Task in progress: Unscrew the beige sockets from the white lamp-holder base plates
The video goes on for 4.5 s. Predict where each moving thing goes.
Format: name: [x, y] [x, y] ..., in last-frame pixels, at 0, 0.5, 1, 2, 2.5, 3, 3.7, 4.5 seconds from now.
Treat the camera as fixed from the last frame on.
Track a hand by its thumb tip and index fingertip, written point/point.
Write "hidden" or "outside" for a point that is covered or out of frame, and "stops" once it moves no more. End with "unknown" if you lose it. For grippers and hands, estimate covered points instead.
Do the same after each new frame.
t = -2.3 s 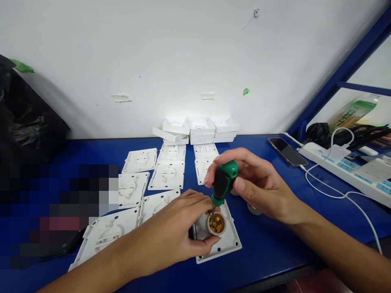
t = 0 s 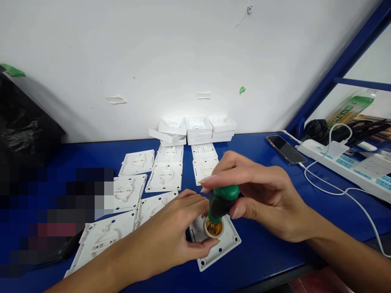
green and black screwdriver: [221, 203] [222, 215] [223, 205] [226, 220] [213, 193] [211, 199] [214, 213] [219, 209]
right hand: [229, 223]/[202, 184] [208, 250]/[174, 213] [233, 230]/[204, 203] [229, 255]/[199, 225] [217, 196]/[199, 168] [210, 222]/[206, 180] [212, 239]/[210, 188] [218, 238]/[216, 187]

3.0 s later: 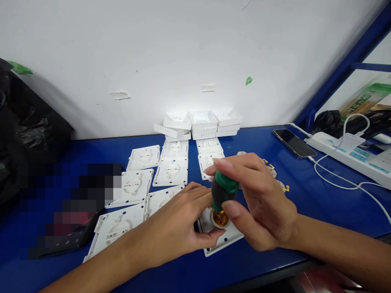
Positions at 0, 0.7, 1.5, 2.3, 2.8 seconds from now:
green and black screwdriver: [223, 190] [227, 204] [232, 201] [230, 188] [232, 189]

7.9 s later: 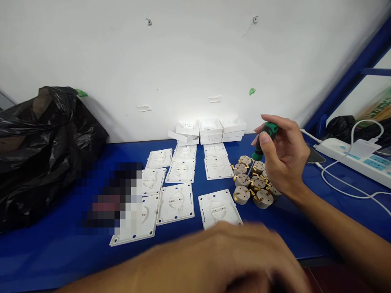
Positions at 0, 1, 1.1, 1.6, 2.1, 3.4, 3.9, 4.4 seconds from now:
green and black screwdriver: [263, 142] [240, 153] [241, 150] [239, 153] [263, 139] hidden hidden [253, 151]
left hand: [244, 290]/outside [205, 176]/[213, 177] [199, 170]/[201, 165] [198, 172]/[198, 165] [217, 191]/[210, 172] [182, 167]/[184, 156] [215, 176]/[216, 162] [208, 180]/[210, 165]
right hand: [261, 136]/[261, 118] [236, 147]/[234, 135] [238, 147]/[236, 133] [236, 147]/[231, 135] [261, 122]/[262, 114] unknown

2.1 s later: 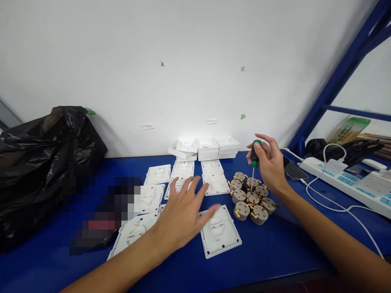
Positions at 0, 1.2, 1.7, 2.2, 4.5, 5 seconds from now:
green and black screwdriver: [255, 157] hidden hidden [247, 167] hidden [245, 170]
left hand: [217, 206]/[209, 187] [183, 182]/[184, 172] [213, 192]/[214, 178] [207, 195]/[208, 181] unknown

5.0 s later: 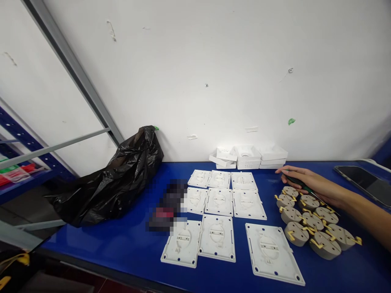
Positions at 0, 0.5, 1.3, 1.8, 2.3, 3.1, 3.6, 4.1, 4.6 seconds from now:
beige socket with brass insert: [296, 234] [296, 234] [296, 234] [296, 234] [300, 231] [277, 244] [268, 245] [270, 243] [266, 240]
white square base plate: [272, 251] [272, 251] [272, 251] [272, 251] [272, 251] [272, 251] [268, 259] [266, 255] [266, 250]

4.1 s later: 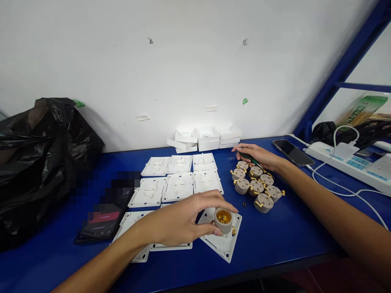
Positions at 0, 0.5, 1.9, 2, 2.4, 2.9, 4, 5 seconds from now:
green and black screwdriver: [249, 158] [250, 158] [246, 174] [248, 173] [263, 164] [260, 161] [262, 166] [249, 179]
beige socket with brass insert: [224, 219] [221, 216] [219, 212] stops
white square base plate: [220, 232] [221, 226] [220, 219] stops
left hand: [224, 233]/[241, 214] [222, 234]/[232, 215] [227, 226]/[221, 213] [226, 226]/[221, 214] [231, 232]/[224, 208] [226, 205]/[226, 201] [223, 202]/[216, 203] [224, 230]/[224, 209]
right hand: [236, 149]/[232, 153] [235, 149]/[233, 153] [236, 168]/[237, 171] [237, 165]/[238, 170] [262, 148]/[261, 153] [266, 141]/[265, 146] [268, 151]/[270, 151] [243, 175]/[246, 168]

